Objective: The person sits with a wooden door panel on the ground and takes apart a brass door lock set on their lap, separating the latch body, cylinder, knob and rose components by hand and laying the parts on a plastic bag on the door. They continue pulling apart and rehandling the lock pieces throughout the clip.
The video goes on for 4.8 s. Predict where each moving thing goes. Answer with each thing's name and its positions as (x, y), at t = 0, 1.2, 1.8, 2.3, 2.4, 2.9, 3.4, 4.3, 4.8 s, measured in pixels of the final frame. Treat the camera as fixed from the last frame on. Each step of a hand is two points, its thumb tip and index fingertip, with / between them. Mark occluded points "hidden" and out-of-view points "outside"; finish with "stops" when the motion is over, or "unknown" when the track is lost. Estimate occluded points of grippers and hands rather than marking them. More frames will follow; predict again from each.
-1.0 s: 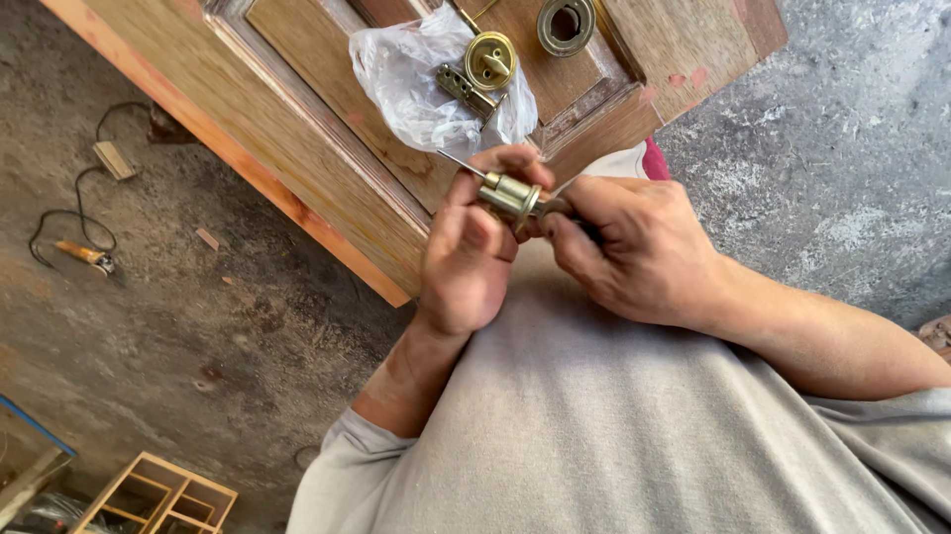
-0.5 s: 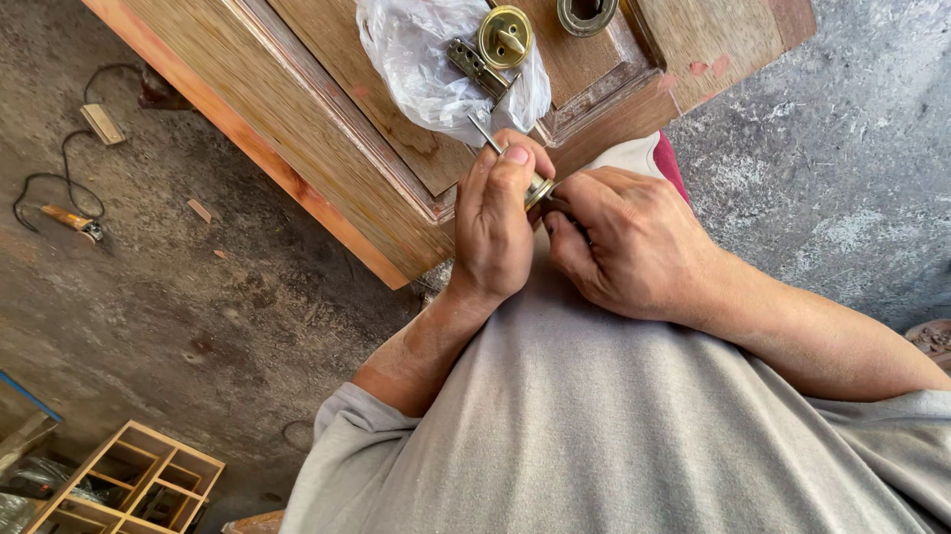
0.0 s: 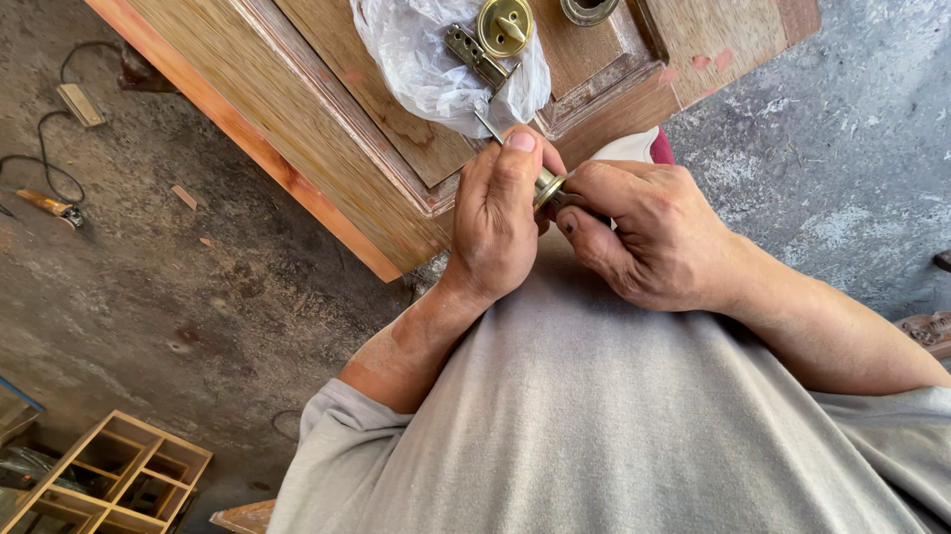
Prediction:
brass lock cylinder: (542, 185) (535, 174) (495, 165) (534, 192) (513, 192) (473, 172) (510, 195) (594, 238) hidden
silver keys: (568, 200) (564, 203) (544, 174) (518, 190) (511, 194) (466, 222) (521, 200) (606, 253) (602, 253)
left hand: (515, 136)/(554, 178) (498, 145)/(541, 161) (445, 169)/(507, 140) (534, 262)/(540, 138) (557, 229)/(526, 144) (543, 191)/(478, 135) (540, 209)/(485, 166) (635, 200)/(553, 209) (646, 215)/(567, 204)
right hand: (572, 218)/(575, 217) (569, 197)/(577, 183) (528, 190)/(555, 132) (587, 209)/(533, 152) (567, 228)/(506, 156) (516, 259)/(387, 216) (547, 223)/(499, 196) (570, 263)/(605, 213) (572, 291)/(624, 229)

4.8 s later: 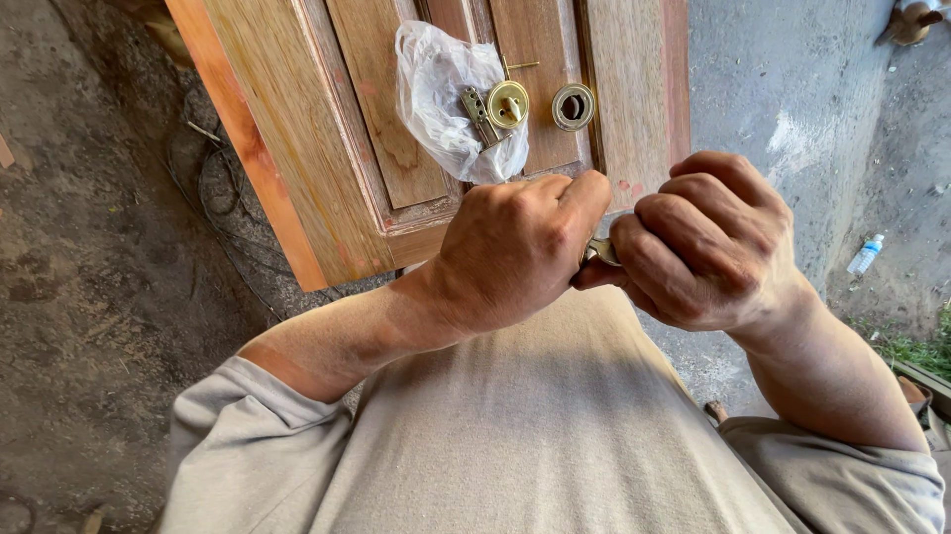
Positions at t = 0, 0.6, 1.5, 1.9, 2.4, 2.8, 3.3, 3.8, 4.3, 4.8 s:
brass lock cylinder: hidden hidden (577, 294) (574, 304) (566, 307) (556, 302) (554, 299) (550, 302) (531, 294) (523, 289)
silver keys: (603, 251) (613, 272) (598, 295) (595, 296) (585, 299) (575, 297) (575, 288) (570, 292) (556, 282) (543, 287)
left hand: (621, 243)/(573, 216) (642, 267)/(587, 223) (583, 287)/(572, 264) (596, 322)/(573, 293) (585, 327)/(573, 308) (575, 323)/(563, 310) (573, 322)/(577, 311) (572, 325)/(575, 318) (541, 340)/(541, 261) (530, 318)/(537, 266)
right hand: (567, 282)/(626, 233) (599, 271)/(639, 249) (597, 315)/(620, 297) (606, 326)/(629, 305) (605, 320)/(611, 304) (587, 322)/(596, 301) (594, 311)/(573, 295) (589, 315)/(578, 301) (570, 296)/(595, 311) (553, 302)/(577, 312)

